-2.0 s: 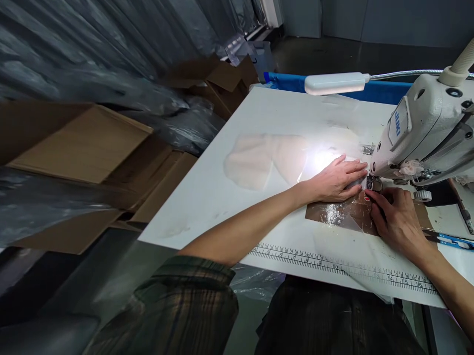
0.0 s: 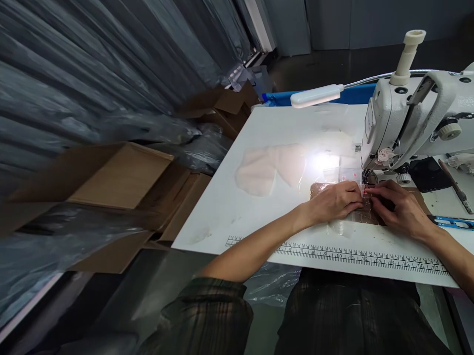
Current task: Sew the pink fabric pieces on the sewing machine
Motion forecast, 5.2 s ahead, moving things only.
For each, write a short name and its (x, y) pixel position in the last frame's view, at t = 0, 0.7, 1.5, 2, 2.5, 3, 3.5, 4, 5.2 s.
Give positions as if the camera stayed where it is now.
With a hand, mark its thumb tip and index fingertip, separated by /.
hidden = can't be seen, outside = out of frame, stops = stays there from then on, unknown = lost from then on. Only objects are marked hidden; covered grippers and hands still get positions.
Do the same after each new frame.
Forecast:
sheer pale pink fabric piece: (348, 210) (345, 210) (346, 210) (346, 210) (347, 207) (346, 209) (347, 206) (348, 199) (356, 196)
left hand: (364, 205)/(360, 206) (356, 196)/(355, 185) (356, 198)/(356, 186) (354, 199)/(358, 187) (356, 203)/(360, 207) (365, 213)/(361, 210) (342, 203)/(337, 207) (346, 208)/(337, 207) (342, 194)/(340, 200)
right hand: (373, 198)/(362, 193) (361, 196)/(363, 199) (363, 198)/(360, 196) (362, 195)/(368, 198) (366, 206)/(371, 208) (390, 206)/(392, 207) (352, 230)/(354, 240) (360, 199)/(362, 210) (370, 187)/(371, 198)

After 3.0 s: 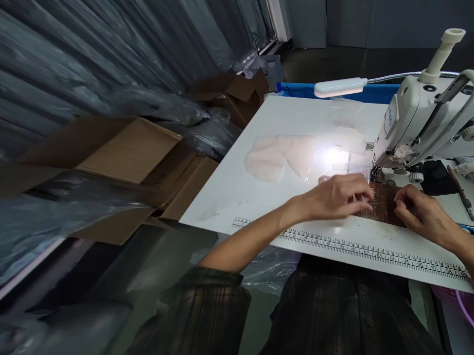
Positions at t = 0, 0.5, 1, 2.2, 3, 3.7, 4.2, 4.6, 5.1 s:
sheer pale pink fabric piece: (351, 204) (353, 202) (355, 194) (365, 192) (365, 202) (361, 196) (356, 199) (353, 199) (352, 196)
left hand: (372, 208)/(367, 205) (349, 197)/(343, 201) (353, 201)/(344, 200) (351, 188)/(347, 194) (375, 226)/(367, 203) (367, 192)/(359, 191) (365, 192)/(360, 187) (358, 190)/(353, 194) (357, 192)/(354, 188)
right hand: (396, 204)/(398, 206) (360, 221)/(359, 232) (369, 193)/(368, 206) (380, 183)/(378, 195) (428, 179)/(428, 187) (366, 207)/(372, 212) (383, 195)/(383, 201) (367, 190)/(368, 191) (368, 190)/(373, 195)

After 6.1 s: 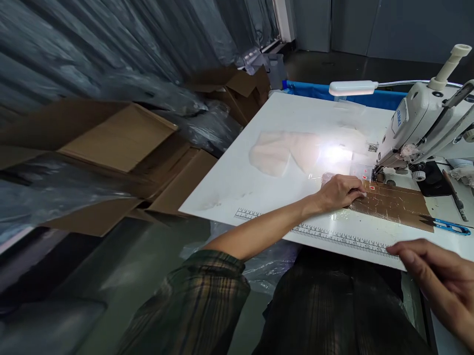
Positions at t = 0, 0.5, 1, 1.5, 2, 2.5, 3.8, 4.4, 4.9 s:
sheer pale pink fabric piece: (350, 152) (350, 152) (350, 152) (350, 152) (350, 152) (350, 152) (350, 152) (353, 141) (359, 137)
left hand: (363, 193)/(364, 196) (373, 201)/(371, 203) (371, 201)/(369, 206) (366, 202)/(364, 208) (368, 200)/(366, 206) (364, 193)/(361, 200) (364, 188)/(355, 189) (364, 159)/(361, 162) (364, 174)/(360, 178)
right hand: (392, 253)/(378, 256) (386, 207)/(382, 205) (376, 202)/(376, 205) (378, 201)/(378, 201) (376, 194)/(378, 202) (376, 248)/(380, 271) (378, 209)/(373, 212) (364, 206)/(351, 198) (373, 200)/(358, 188)

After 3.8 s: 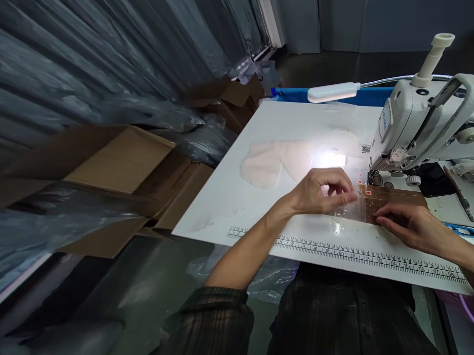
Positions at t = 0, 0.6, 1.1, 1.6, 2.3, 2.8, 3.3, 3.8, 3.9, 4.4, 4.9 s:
sheer pale pink fabric piece: (344, 153) (347, 144) (350, 140) stops
left hand: (356, 199)/(348, 201) (359, 162)/(356, 165) (358, 180)/(355, 184) (346, 215)/(347, 217) (349, 219)/(357, 217) (355, 222)/(357, 220) (352, 218)/(354, 216) (355, 217)/(357, 216) (354, 218)/(359, 216) (353, 219)/(357, 218) (350, 215)/(356, 216)
right hand: (375, 219)/(371, 221) (361, 214)/(348, 206) (370, 207)/(353, 195) (370, 199)/(356, 195) (367, 204)/(351, 193) (380, 199)/(363, 189) (377, 203)/(361, 195) stops

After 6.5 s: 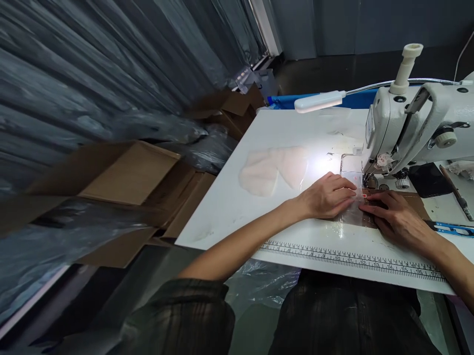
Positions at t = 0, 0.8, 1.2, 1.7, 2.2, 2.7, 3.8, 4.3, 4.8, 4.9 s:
sheer pale pink fabric piece: (350, 204) (351, 201) (351, 201) (350, 201) (350, 201) (352, 201) (351, 197) (351, 190) stops
left hand: (352, 199)/(353, 197) (359, 196)/(361, 182) (357, 196)/(362, 183) (356, 196)/(363, 184) (358, 196)/(363, 184) (360, 197)/(361, 183) (360, 196)/(360, 188) (358, 188)/(356, 176) (356, 207)/(358, 207) (356, 207)/(357, 207)
right hand: (373, 211)/(359, 208) (373, 209)/(357, 198) (372, 208)/(356, 196) (371, 208)/(357, 199) (372, 209)/(357, 199) (374, 207)/(358, 201) (375, 206)/(359, 194) (381, 201)/(369, 189) (381, 198)/(371, 196) (380, 201)/(370, 199)

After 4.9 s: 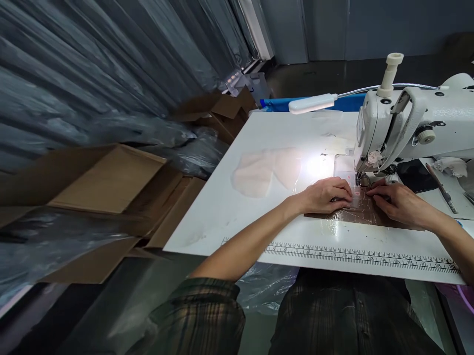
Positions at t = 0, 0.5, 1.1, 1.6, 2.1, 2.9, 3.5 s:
sheer pale pink fabric piece: (346, 189) (346, 187) (345, 190) (343, 188) (343, 186) (342, 181) (341, 177)
left hand: (350, 204)/(351, 204) (351, 198)/(352, 198) (350, 201)/(347, 205) (345, 209)/(347, 209) (347, 208)/(352, 198) (351, 206)/(352, 187) (352, 207)/(352, 182)
right hand: (373, 198)/(363, 196) (373, 190)/(363, 191) (368, 198)/(355, 192) (367, 199)/(355, 194) (363, 197)/(354, 188) (363, 197)/(355, 189) (373, 181)/(369, 187)

